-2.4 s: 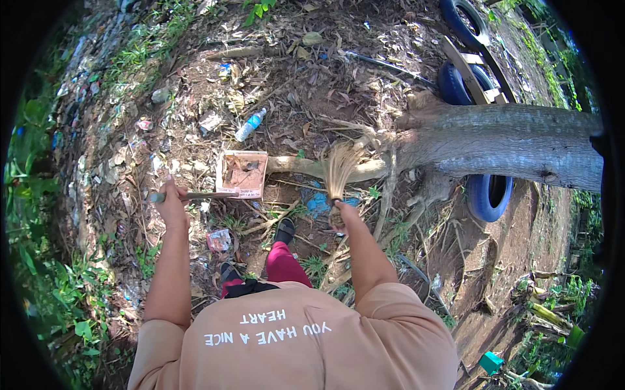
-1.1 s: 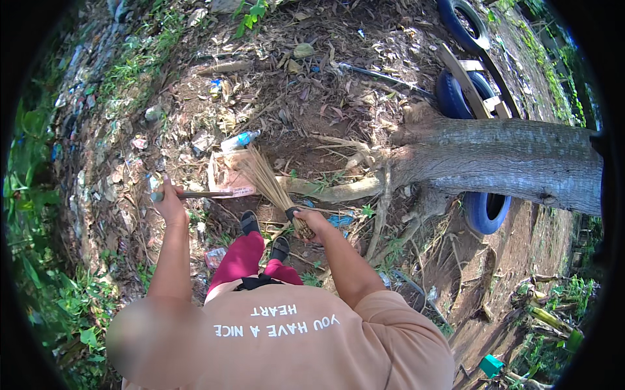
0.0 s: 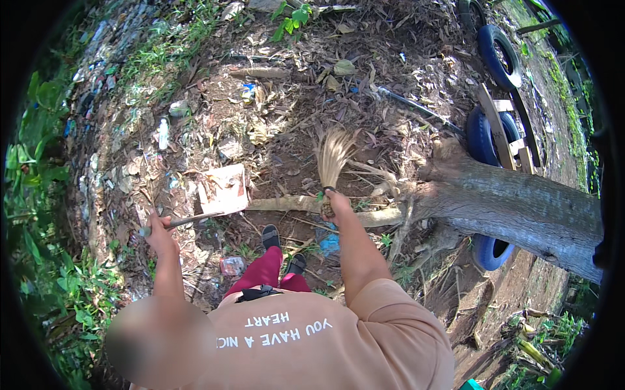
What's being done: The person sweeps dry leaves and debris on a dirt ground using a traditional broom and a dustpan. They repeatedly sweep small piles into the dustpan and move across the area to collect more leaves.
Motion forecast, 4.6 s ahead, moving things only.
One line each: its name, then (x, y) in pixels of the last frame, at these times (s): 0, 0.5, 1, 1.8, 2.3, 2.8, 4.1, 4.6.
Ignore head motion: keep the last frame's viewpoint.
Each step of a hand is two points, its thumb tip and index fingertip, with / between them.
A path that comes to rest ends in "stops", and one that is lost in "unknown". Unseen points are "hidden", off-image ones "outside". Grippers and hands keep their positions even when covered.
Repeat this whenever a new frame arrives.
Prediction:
straw hand broom: (331, 168) (344, 168) (368, 150) (454, 164) (449, 146) (417, 129) (387, 155) (291, 169)
long-handled pink dustpan: (224, 190) (270, 162) (344, 142) (365, 129) (368, 128) (370, 125) (284, 151) (224, 178)
left hand: (150, 211)/(162, 221) (199, 163)/(206, 174) (299, 122)/(303, 140) (324, 102)/(322, 119) (332, 97)/(330, 113) (339, 96)/(335, 113) (203, 155)/(211, 166) (161, 196)/(173, 207)
right hand: (327, 191)/(326, 194) (367, 225)/(366, 218) (392, 193)/(391, 187) (463, 201)/(459, 197) (468, 187)/(462, 184) (444, 167)/(439, 163) (394, 188)/(389, 193) (331, 206)/(329, 195)

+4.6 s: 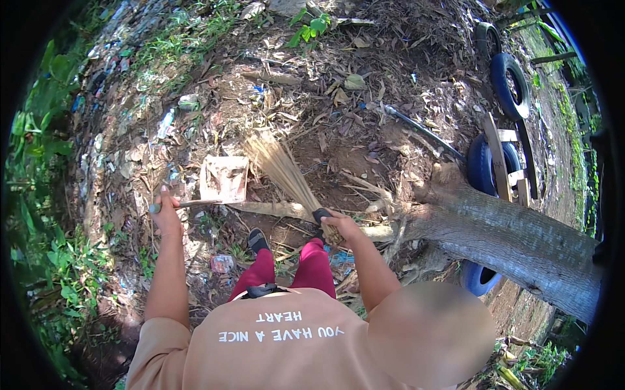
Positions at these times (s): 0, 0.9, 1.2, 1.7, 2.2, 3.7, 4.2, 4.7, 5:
straw hand broom: (290, 179) (304, 136) (224, 164) (301, 111) (286, 93) (409, 98) (474, 128) (460, 94) (445, 96)
long-handled pink dustpan: (225, 180) (204, 177) (194, 181) (184, 167) (207, 125) (388, 68) (400, 64) (410, 56) (410, 50)
left hand: (162, 191)/(173, 203) (144, 202)/(154, 211) (137, 208)/(148, 217) (132, 205)/(142, 212) (149, 163)/(156, 168) (322, 22)/(323, 35) (350, 19)/(351, 32) (366, 11)/(366, 23) (367, 3)/(368, 14)
right hand: (324, 220)/(324, 209) (316, 166)/(314, 172) (246, 187)/(248, 192) (300, 131)/(300, 138) (325, 117)/(323, 120) (417, 123)/(412, 126) (471, 141)/(467, 144) (480, 135)/(472, 134) (441, 110)/(439, 115)

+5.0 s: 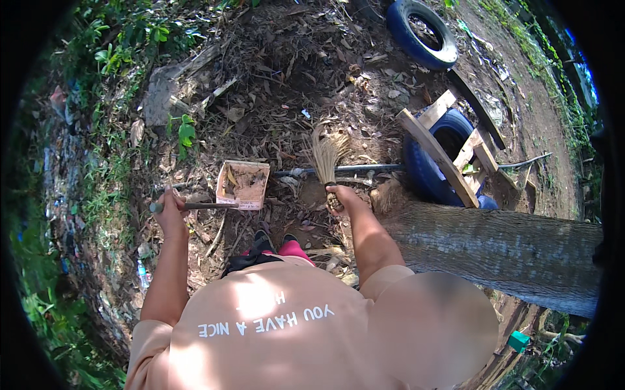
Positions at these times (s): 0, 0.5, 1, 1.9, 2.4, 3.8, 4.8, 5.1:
straw hand broom: (327, 164) (370, 150) (366, 145) (368, 107) (333, 106) (229, 184) (246, 238) (250, 247)
long-handled pink dustpan: (242, 185) (254, 171) (288, 132) (288, 123) (250, 154) (206, 243) (205, 277) (206, 286)
left hand: (166, 187)/(175, 201) (168, 173)/(179, 188) (213, 128)/(223, 144) (246, 117)/(252, 133) (175, 187)/(188, 200) (174, 285)/(186, 289) (181, 313)/(191, 315) (184, 319)/(195, 322)
right hand: (327, 188)/(329, 194) (390, 188)/(385, 188) (393, 180)/(388, 181) (376, 128)/(376, 134) (373, 125)/(367, 127) (249, 201)/(251, 200) (293, 258)/(290, 249) (268, 260)/(271, 265)

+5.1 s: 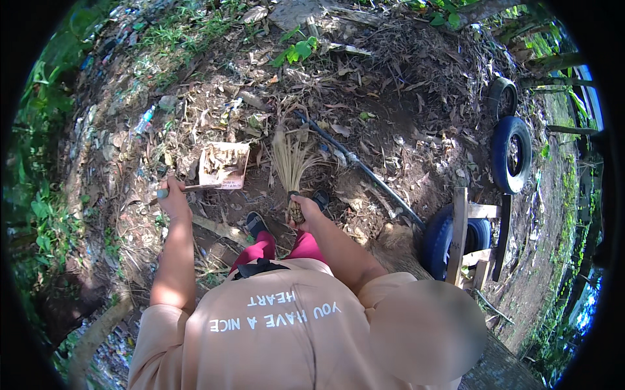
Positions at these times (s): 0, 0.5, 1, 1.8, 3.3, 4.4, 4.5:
straw hand broom: (291, 172) (279, 193) (287, 173) (260, 124) (332, 77) (358, 79) (348, 78)
long-handled pink dustpan: (224, 166) (219, 169) (202, 167) (233, 143) (284, 90) (276, 93) (276, 93)
left hand: (170, 175)/(178, 187) (157, 184)/(168, 195) (149, 182)/(159, 192) (178, 152)/(187, 162) (232, 85)/(240, 96) (218, 93)/(225, 102) (216, 94)/(224, 103)
right hand: (295, 196)/(292, 203) (283, 213)/(281, 222) (283, 198)/(282, 204) (288, 148)/(285, 153) (385, 111)/(376, 108) (376, 100)/(377, 104) (363, 99)/(364, 104)

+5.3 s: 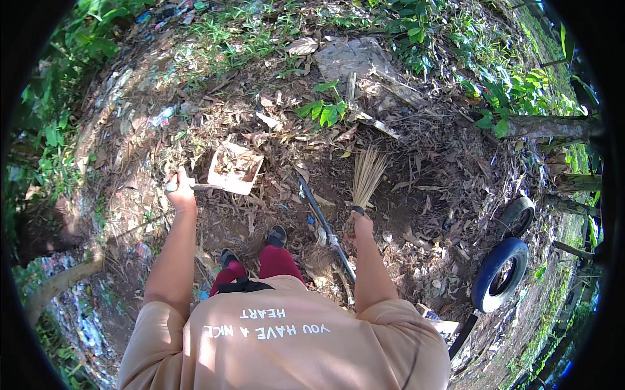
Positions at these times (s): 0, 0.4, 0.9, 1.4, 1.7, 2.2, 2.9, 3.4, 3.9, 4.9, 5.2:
straw hand broom: (365, 181) (306, 166) (262, 164) (254, 177) (262, 191) (239, 238) (231, 215) (217, 201) (202, 187) (200, 150) (244, 155)
long-handled pink dustpan: (235, 169) (241, 167) (233, 171) (217, 179) (192, 193) (161, 215) (162, 215) (160, 206) (158, 201) (168, 172) (185, 151)
left hand: (182, 169)/(187, 178) (189, 164)/(193, 170) (190, 161)/(196, 173) (171, 173)/(177, 179) (145, 194)/(152, 204) (126, 219)/(132, 226) (128, 218)/(133, 224) (128, 206)/(134, 213) (127, 199)/(134, 207) (137, 174)/(144, 180) (151, 152)/(157, 161)
right hand: (348, 212)/(349, 211) (338, 211)/(339, 202) (298, 208)/(297, 201) (272, 210)/(271, 213) (255, 208)/(254, 214) (240, 247)/(237, 252) (223, 231)/(223, 235) (217, 223)/(215, 226) (214, 221)/(214, 220) (224, 191)/(226, 185) (247, 174)/(245, 181)

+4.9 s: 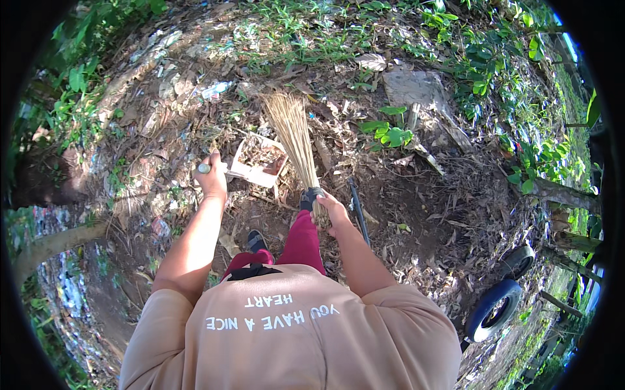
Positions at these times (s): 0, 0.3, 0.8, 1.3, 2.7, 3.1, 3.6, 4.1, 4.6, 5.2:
straw hand broom: (297, 146) (339, 165) (369, 155) (386, 118) (290, 136) (293, 196) (257, 159) (265, 148) (246, 85) (280, 178)
long-handled pink dustpan: (259, 161) (285, 143) (314, 128) (318, 125) (253, 153) (207, 175) (200, 178) (211, 165) (216, 132) (189, 186)
left hand: (216, 152)/(222, 161) (242, 132)/(247, 145) (278, 116)/(282, 130) (285, 107)/(288, 123) (191, 166)/(201, 177) (159, 186)/(166, 193) (154, 192)/(158, 200) (162, 179)/(169, 188) (172, 179)/(182, 184) (171, 246)/(183, 244)
right hand: (319, 197)/(317, 190) (339, 184)/(335, 190) (364, 173)/(360, 178) (395, 145)/(392, 149) (307, 156)/(305, 160) (301, 211)/(299, 216) (284, 204)/(285, 198) (268, 154)/(268, 157) (275, 108)/(275, 111) (289, 164)/(293, 166)

